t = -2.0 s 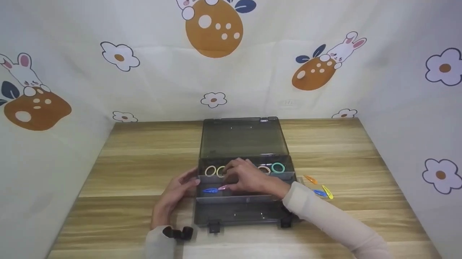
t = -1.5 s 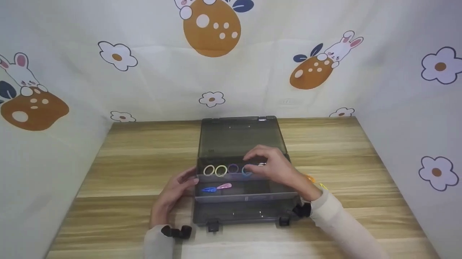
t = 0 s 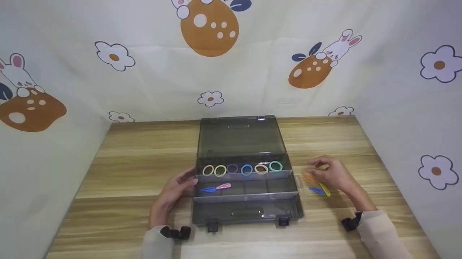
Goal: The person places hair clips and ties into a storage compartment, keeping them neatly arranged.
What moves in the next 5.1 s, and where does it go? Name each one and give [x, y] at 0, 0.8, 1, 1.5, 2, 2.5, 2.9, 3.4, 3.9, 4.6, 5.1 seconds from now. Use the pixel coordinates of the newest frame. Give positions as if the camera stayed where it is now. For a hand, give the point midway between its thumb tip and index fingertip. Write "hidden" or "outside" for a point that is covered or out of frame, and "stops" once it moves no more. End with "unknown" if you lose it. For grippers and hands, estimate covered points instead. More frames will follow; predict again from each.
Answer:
orange hair clip: [308, 177] [307, 177] [308, 176] [307, 177] [303, 165] [284, 161] [263, 164] [248, 170] [239, 179] [237, 185] [235, 185]
right hand: [306, 170] [305, 180] [306, 180] [307, 181] [301, 169] [282, 165] [263, 169] [247, 173] [238, 182] [238, 186] [236, 186]

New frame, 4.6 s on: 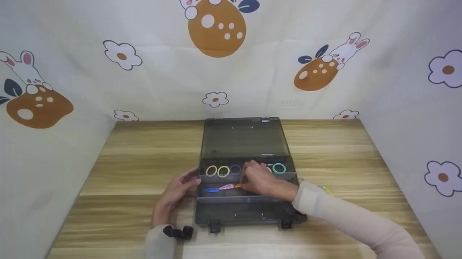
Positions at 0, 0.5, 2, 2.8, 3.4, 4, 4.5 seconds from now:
right hand: [241, 187] [239, 187] [280, 174] [313, 189] [319, 196] [318, 196] [318, 193]

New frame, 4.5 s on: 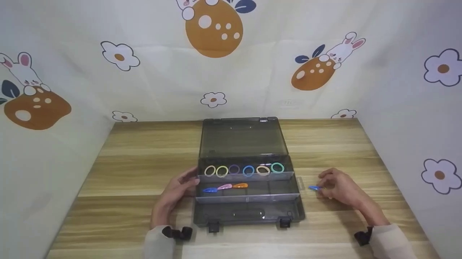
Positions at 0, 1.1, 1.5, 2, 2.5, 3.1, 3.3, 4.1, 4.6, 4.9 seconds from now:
blue hair clip: [315, 188] [286, 174] [270, 181] [262, 185] [258, 185] stops
right hand: [316, 192] [285, 178] [271, 184] [263, 188] [256, 188] [255, 187] [257, 183] [293, 177] [310, 182] [317, 185]

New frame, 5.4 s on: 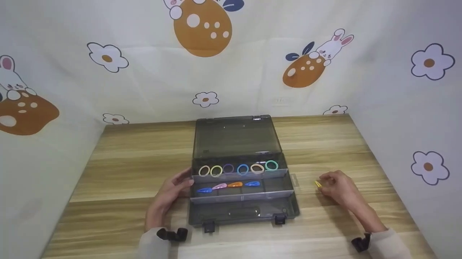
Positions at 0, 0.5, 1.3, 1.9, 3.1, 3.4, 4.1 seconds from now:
yellow hair clip: [319, 185] [320, 185] [309, 172] [280, 171] [267, 181] stops
right hand: [317, 187] [319, 192] [311, 177] [281, 174] [267, 183] stops

